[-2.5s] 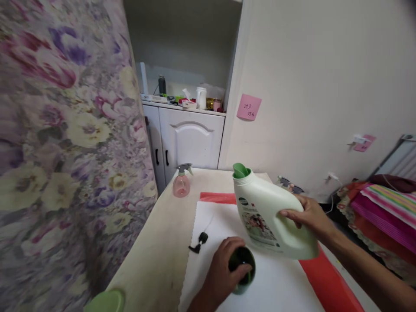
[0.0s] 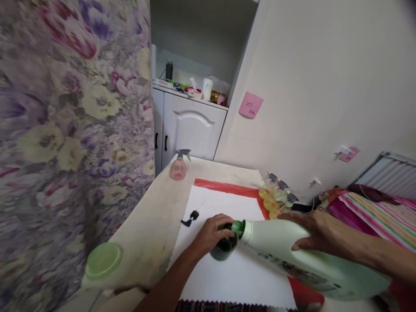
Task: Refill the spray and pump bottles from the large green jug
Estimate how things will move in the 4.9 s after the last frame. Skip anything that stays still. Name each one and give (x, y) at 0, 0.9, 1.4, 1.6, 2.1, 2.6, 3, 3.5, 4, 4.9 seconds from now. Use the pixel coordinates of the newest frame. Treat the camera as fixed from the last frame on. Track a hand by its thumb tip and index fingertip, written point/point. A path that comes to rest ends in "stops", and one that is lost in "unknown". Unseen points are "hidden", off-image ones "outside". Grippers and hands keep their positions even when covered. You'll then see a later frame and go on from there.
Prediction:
large light green jug: (307, 260) hidden hidden (313, 253) stops

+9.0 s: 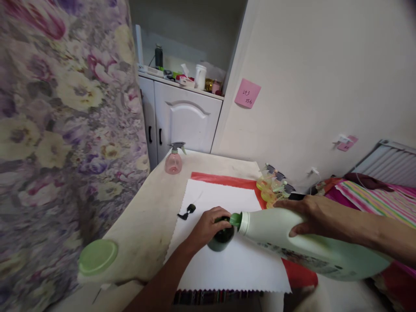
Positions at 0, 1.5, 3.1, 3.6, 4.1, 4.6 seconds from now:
large light green jug: (308, 244) (308, 243) (301, 252) (296, 245) (247, 188) (229, 179)
left hand: (231, 224)/(234, 221) (231, 225)/(235, 221) (232, 223)/(235, 220) (230, 223)/(234, 216) (228, 227)/(231, 217) (226, 237)/(230, 218)
right hand: (291, 230)/(276, 212) (290, 230)/(278, 215) (290, 240)/(279, 216) (294, 230)/(284, 206) (260, 187)/(265, 177) (238, 180)/(245, 173)

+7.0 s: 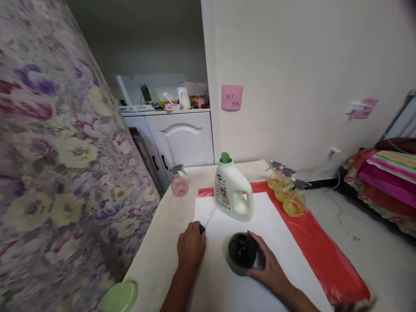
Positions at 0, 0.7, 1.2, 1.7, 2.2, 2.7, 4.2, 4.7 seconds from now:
black pump head with tube: (201, 229) (204, 241) (202, 260) (213, 256) (224, 238) (240, 231) (242, 239) (244, 236)
left hand: (201, 232)/(201, 227) (209, 245)/(208, 235) (207, 265)/(209, 253) (219, 259)/(221, 250) (226, 244)/(224, 237) (241, 238)/(240, 226) (242, 253)/(244, 239) (243, 254)/(244, 238)
right hand: (246, 272)/(249, 233) (262, 248)/(260, 234) (271, 257)/(266, 246) (273, 256)/(267, 248) (247, 254)/(244, 232) (249, 252)/(246, 229) (244, 246)/(239, 242) (242, 247)/(246, 241)

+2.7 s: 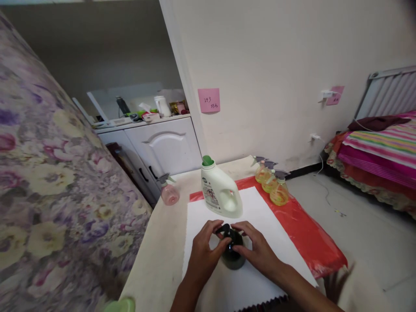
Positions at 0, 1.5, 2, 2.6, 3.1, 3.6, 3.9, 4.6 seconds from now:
black pump head with tube: (224, 231) (223, 241) (227, 237) (227, 237) (226, 236) (228, 234) stops
left hand: (226, 237)/(224, 226) (230, 251)/(231, 237) (232, 251)/(231, 236) (233, 253)/(231, 236) (232, 253)/(230, 235) (229, 240)/(232, 232) (232, 242)/(233, 235) (233, 255)/(230, 231)
right hand: (236, 249)/(231, 227) (230, 244)/(225, 241) (230, 245)/(233, 239) (229, 246)/(229, 240) (230, 247)/(225, 240) (240, 262)/(237, 232) (237, 261)/(235, 231) (231, 243)/(228, 238)

